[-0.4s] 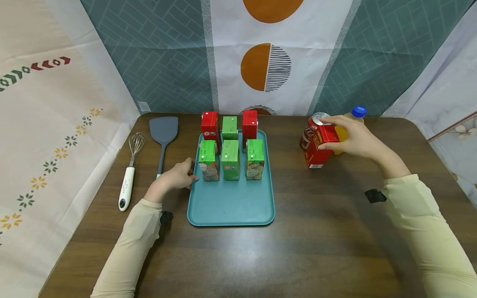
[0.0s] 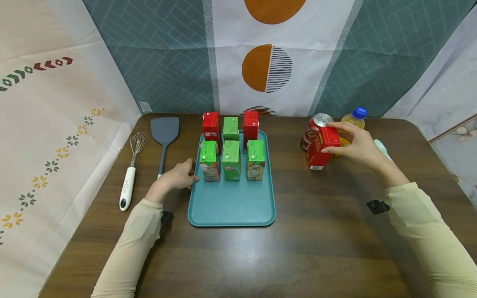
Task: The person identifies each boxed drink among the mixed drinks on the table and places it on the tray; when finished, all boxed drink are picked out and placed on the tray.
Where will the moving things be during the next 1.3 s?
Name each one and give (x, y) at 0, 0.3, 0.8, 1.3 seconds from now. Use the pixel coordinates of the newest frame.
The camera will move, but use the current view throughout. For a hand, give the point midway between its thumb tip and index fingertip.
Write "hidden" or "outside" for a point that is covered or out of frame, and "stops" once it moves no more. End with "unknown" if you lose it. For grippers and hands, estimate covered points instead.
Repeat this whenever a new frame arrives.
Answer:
red drink carton with yellow lettering: (323, 148) (324, 150) (302, 169) (249, 193)
right hand: (324, 136) (323, 141) (303, 163) (239, 188)

